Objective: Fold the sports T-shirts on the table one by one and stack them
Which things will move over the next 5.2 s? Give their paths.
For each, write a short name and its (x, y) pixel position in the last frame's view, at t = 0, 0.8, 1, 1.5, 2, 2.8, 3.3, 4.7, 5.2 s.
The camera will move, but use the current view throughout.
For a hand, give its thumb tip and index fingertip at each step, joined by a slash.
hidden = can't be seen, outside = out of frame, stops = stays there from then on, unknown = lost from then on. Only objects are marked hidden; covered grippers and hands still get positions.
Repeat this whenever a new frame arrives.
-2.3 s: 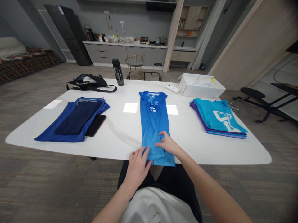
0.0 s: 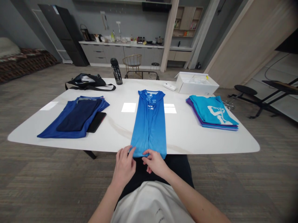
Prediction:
bright blue gradient sports T-shirt: (150, 121) (151, 123) (151, 124) (151, 125) (155, 126) (155, 112) (154, 103) stops
left hand: (131, 158)/(136, 148) (140, 156)/(150, 146) (140, 156)/(150, 146) (146, 160)/(152, 154) (145, 163)/(157, 160) (151, 119)/(150, 121) (151, 91)/(152, 91) (151, 99)/(150, 96) (152, 104)/(151, 101)
right hand: (142, 157)/(142, 156) (157, 159)/(147, 151) (156, 158)/(149, 150) (159, 159)/(151, 153) (171, 163)/(160, 158) (165, 121)/(162, 123) (159, 91)/(158, 93) (153, 99)/(154, 96) (153, 103)/(154, 100)

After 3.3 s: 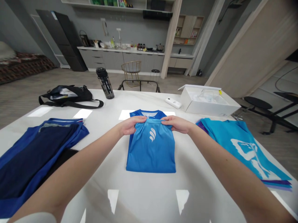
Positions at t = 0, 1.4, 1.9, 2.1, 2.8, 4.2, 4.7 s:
bright blue gradient sports T-shirt: (151, 144) (149, 133) (149, 131) (149, 132) (149, 135) (149, 134) (153, 134)
left hand: (147, 121)/(149, 121) (148, 124)/(147, 119) (149, 134)/(148, 127) (147, 135)/(144, 128) (148, 154)/(148, 141) (140, 114)/(137, 113) (141, 110)/(142, 110)
right hand: (160, 123)/(158, 124) (151, 123)/(152, 118) (151, 133)/(152, 126) (155, 134)/(157, 127) (151, 155)/(151, 143) (157, 115)/(159, 115) (177, 114)/(177, 119)

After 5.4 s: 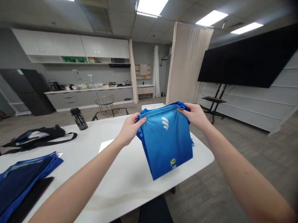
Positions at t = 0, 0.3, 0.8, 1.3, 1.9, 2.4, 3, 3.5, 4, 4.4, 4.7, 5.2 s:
bright blue gradient sports T-shirt: (167, 140) (179, 137) (176, 141) (176, 138) (175, 132) stops
navy T-shirt with patterned shoulders: (19, 181) (19, 181) (19, 181) (19, 181) (19, 181) outside (24, 161) (92, 142) (120, 143) (107, 156) (109, 150) (107, 150)
left hand: (148, 118)/(147, 118) (166, 118)/(165, 119) (158, 122)/(157, 121) (140, 128)/(142, 127) (58, 169)/(64, 164) (0, 192)/(7, 192) (16, 145)/(20, 144) (66, 138)/(74, 132) (89, 132)/(90, 132) (104, 137)/(106, 134) (105, 156)/(100, 142) (70, 143)/(76, 140)
right hand: (177, 108)/(177, 110) (184, 111)/(184, 113) (171, 118)/(171, 118) (157, 124)/(157, 123) (67, 166)/(67, 168) (23, 183)/(15, 183) (22, 151)/(20, 148) (104, 120)/(103, 122) (136, 137)/(136, 133) (108, 154)/(100, 148) (107, 136)/(107, 136) (119, 129)/(122, 130)

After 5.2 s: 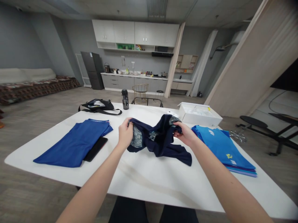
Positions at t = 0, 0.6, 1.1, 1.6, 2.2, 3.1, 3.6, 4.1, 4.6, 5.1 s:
navy T-shirt with patterned shoulders: (157, 139) (159, 143) (154, 162) (155, 175) (156, 161) hidden (156, 160) (154, 148) (152, 141) (152, 145)
left hand: (132, 121)/(135, 119) (123, 98)/(127, 100) (116, 110)/(126, 110) (121, 139)/(133, 117) (129, 122)/(131, 121) (110, 92)/(103, 96) (146, 89)/(143, 92) (145, 119)/(143, 120) (143, 116)/(141, 115) (134, 116)/(132, 117)
right hand: (173, 123)/(175, 124) (204, 114)/(198, 113) (199, 123)/(191, 123) (201, 130)/(195, 128) (188, 123)/(188, 127) (241, 157)/(226, 142) (178, 97)/(179, 99) (160, 120)/(163, 121) (162, 116)/(163, 115) (166, 123)/(170, 122)

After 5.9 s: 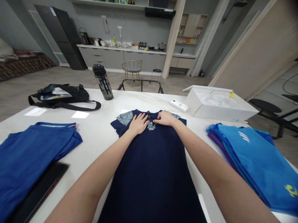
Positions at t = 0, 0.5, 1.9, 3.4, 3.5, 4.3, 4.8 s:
navy T-shirt with patterned shoulders: (151, 161) (151, 160) (150, 177) (156, 200) (155, 201) (156, 206) (156, 206)
left hand: (149, 122)/(149, 116) (149, 121)/(148, 120) (138, 136)/(138, 129) outside/(154, 221) outside outside outside
right hand: (154, 120)/(159, 122) (154, 118)/(154, 119) (169, 136)/(170, 128) outside outside outside outside

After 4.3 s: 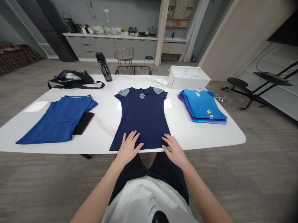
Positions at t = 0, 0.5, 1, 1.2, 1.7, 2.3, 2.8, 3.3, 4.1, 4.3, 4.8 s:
left hand: (143, 144)/(142, 134) (159, 144)/(160, 145) (162, 143)/(162, 144) (163, 143)/(163, 144) (164, 145)/(164, 144) (163, 139)/(164, 139) (159, 143)/(164, 141) (149, 132)/(150, 126) (149, 121)/(148, 114) (149, 122)/(148, 114) (172, 115)/(170, 113)
right hand: (163, 145)/(161, 137) (164, 147)/(162, 141) (168, 145)/(165, 139) (166, 145)/(163, 140) (171, 146)/(166, 140) (171, 140)/(168, 136) (178, 140)/(171, 138) (163, 133)/(160, 128) (158, 120)/(160, 113) (161, 117)/(164, 111) (164, 92)/(167, 90)

